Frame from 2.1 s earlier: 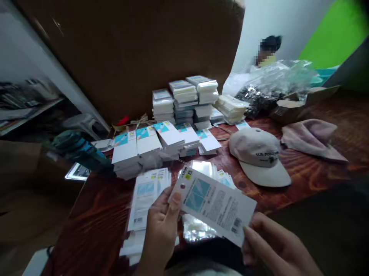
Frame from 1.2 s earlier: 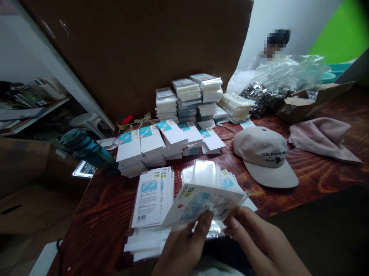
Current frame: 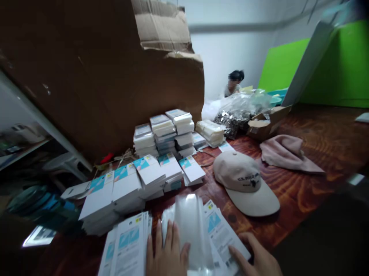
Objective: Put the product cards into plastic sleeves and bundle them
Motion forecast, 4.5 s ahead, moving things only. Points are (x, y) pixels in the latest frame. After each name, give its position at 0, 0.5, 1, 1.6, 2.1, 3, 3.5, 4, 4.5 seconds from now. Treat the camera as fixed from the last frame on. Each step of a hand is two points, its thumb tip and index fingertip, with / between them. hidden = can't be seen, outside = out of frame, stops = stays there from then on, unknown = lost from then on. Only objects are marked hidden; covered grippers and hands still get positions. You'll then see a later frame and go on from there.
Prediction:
white and blue product card: (222, 238) hidden hidden (210, 272) (194, 261) outside (128, 256) (130, 253) (130, 253)
clear plastic sleeve: (190, 230) (184, 235) (174, 243) (192, 270) (194, 260) outside (127, 261) (130, 257) (130, 257)
white and blue product card: hidden hidden (211, 238) (211, 238) (211, 238) (211, 238) (211, 238) (217, 244) (228, 232)
clear plastic sleeve: hidden hidden hidden hidden hidden hidden (191, 249) (192, 244) (188, 238)

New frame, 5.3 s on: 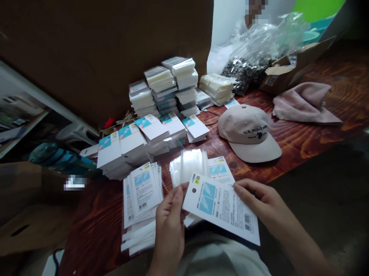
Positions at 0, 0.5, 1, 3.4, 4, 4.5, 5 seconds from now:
white and blue product card: (222, 208) (212, 225) (180, 211) (139, 198) stops
clear plastic sleeve: (184, 184) (180, 204) (193, 204) (140, 199) stops
white and blue product card: (220, 171) (220, 171) (220, 171) (220, 171) (223, 179) (236, 171) (199, 169)
clear plastic sleeve: hidden hidden hidden (195, 187) (194, 184) (195, 181) (191, 194)
left hand: (183, 189)/(187, 186) (170, 201)/(180, 191) (171, 198)/(177, 188) (130, 204)/(122, 196) (187, 184)/(179, 175) (186, 187)/(183, 174) (193, 193)/(192, 178)
right hand: (233, 187)/(230, 194) (226, 194)/(226, 203) (218, 206)/(215, 210) (227, 190)/(237, 182) (233, 188)/(235, 188) (246, 182)/(248, 182) (215, 179)/(217, 178)

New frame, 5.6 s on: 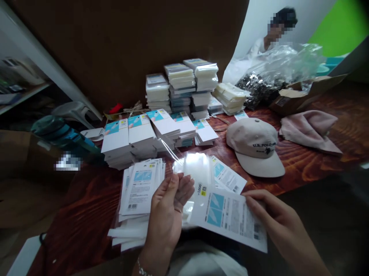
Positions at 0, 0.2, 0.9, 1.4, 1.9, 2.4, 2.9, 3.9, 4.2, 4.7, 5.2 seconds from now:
white and blue product card: (228, 216) (223, 207) (207, 196) (197, 189) (155, 181) (147, 180) stops
clear plastic sleeve: (182, 180) (180, 184) (205, 195) (197, 189) (156, 186) (147, 182) stops
white and blue product card: (227, 176) (227, 176) (227, 176) (227, 176) (227, 176) (226, 178) (238, 178) (235, 222) (226, 201) (212, 195) (203, 188)
clear plastic sleeve: hidden hidden hidden hidden (197, 188) (197, 188) (200, 187) (196, 189) (198, 194) (211, 196) (203, 188)
left hand: (178, 176)/(180, 177) (181, 178)/(184, 178) (185, 179)/(187, 176) (207, 192)/(208, 186) (159, 189)/(147, 184) (181, 183)/(175, 172) (192, 179)/(184, 169) (185, 177)/(188, 180) (196, 185)/(199, 184) (201, 193)/(208, 195) (211, 202)/(216, 200)
right hand: (248, 201)/(243, 202) (242, 192)/(239, 193) (230, 205)/(231, 211) (221, 199)/(219, 200) (222, 197)/(221, 190) (229, 185)/(240, 176) (248, 182)/(249, 183) (244, 198)/(241, 202) (245, 190)/(243, 190) (235, 208)/(236, 218) (224, 206)/(223, 208)

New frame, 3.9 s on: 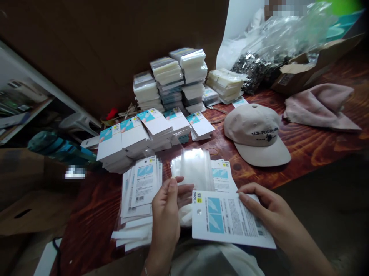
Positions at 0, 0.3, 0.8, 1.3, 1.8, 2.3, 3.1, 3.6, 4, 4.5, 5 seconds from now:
white and blue product card: (232, 219) (222, 198) (207, 193) (197, 186) (184, 189) (141, 188) stops
clear plastic sleeve: (190, 188) (194, 192) (207, 193) (198, 185) (185, 188) (142, 190) stops
white and blue product card: (223, 176) (223, 176) (223, 176) (223, 176) (223, 176) (223, 176) (232, 179) (224, 258) (221, 227) (196, 202) (185, 189)
clear plastic sleeve: hidden hidden hidden hidden hidden (195, 186) (189, 177) (180, 175) (187, 200) (199, 197) (192, 185)
left hand: (176, 178)/(181, 180) (188, 185)/(193, 183) (192, 193)/(202, 194) (203, 202)/(210, 198) (183, 205)/(185, 200) (132, 194)/(121, 188) (181, 180)/(171, 165) (175, 187)/(174, 189) (180, 198)/(183, 191) (174, 189)/(175, 184) (180, 192)/(185, 184)
right hand: (240, 194)/(238, 197) (240, 186)/(241, 184) (230, 206)/(232, 215) (216, 205)/(217, 206) (209, 207)/(207, 198) (224, 190)/(235, 181) (244, 180)/(244, 179) (230, 220)/(233, 229) (229, 197)/(228, 205) (223, 217)/(218, 223) (208, 210)/(209, 220)

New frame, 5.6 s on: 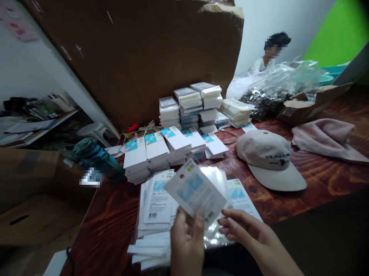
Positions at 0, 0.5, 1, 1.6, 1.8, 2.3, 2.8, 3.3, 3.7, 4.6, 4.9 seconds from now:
white and blue product card: (195, 193) (163, 195) (159, 198) (157, 200) (157, 200) (157, 200) (157, 200) (157, 200) (157, 200) hidden hidden
clear plastic sleeve: (195, 193) (163, 197) (158, 201) (157, 203) (157, 203) (157, 203) (157, 203) (157, 203) (157, 203) hidden hidden
white and blue product card: (240, 199) (240, 199) (240, 199) (257, 200) (255, 198) (254, 193) outside (240, 224) (217, 208) (157, 193) (160, 194)
clear plastic sleeve: hidden (210, 206) (210, 206) (211, 203) (208, 203) (208, 194) (197, 189) (210, 215) (217, 207) (157, 196) (160, 197)
left hand: (201, 208)/(196, 202) (153, 199)/(144, 195) (156, 201)/(148, 197) (206, 194)/(193, 183) (203, 195)/(194, 186) (202, 190)/(200, 183) (203, 190)/(198, 190) (206, 204)/(204, 198) (207, 211)/(209, 204) (150, 210)/(144, 202) (184, 205)/(174, 194)
right hand: (228, 220)/(220, 215) (247, 214)/(259, 205) (247, 215)/(256, 207) (261, 210)/(263, 209) (262, 209)/(261, 207) (260, 198)/(261, 197) (265, 236)/(262, 240) (254, 210)/(248, 209) (249, 226)/(250, 233) (243, 216)/(253, 206) (244, 216)/(256, 210)

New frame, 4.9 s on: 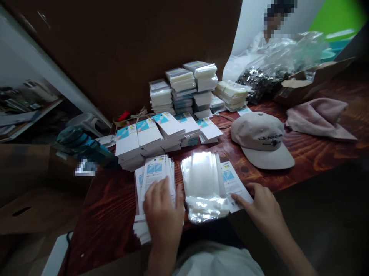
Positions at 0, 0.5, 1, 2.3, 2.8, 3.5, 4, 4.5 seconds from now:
white and blue product card: (233, 185) (238, 183) (243, 235) (213, 213) (207, 203) (186, 197) (185, 194) (188, 190)
clear plastic sleeve: (204, 186) (206, 184) (200, 176) (183, 203) (199, 200) (186, 197) (187, 194) (189, 190)
left hand: (178, 188)/(168, 178) (198, 181)/(192, 172) (194, 177)/(190, 180) (174, 191)/(180, 186) (195, 196)/(201, 188) (173, 192)/(180, 186) (172, 190)/(178, 184) (189, 193)/(194, 189)
right hand: (235, 194)/(246, 188) (247, 187)/(251, 188) (248, 202)/(247, 208) (227, 193)/(226, 197) (229, 190)/(234, 186) unknown

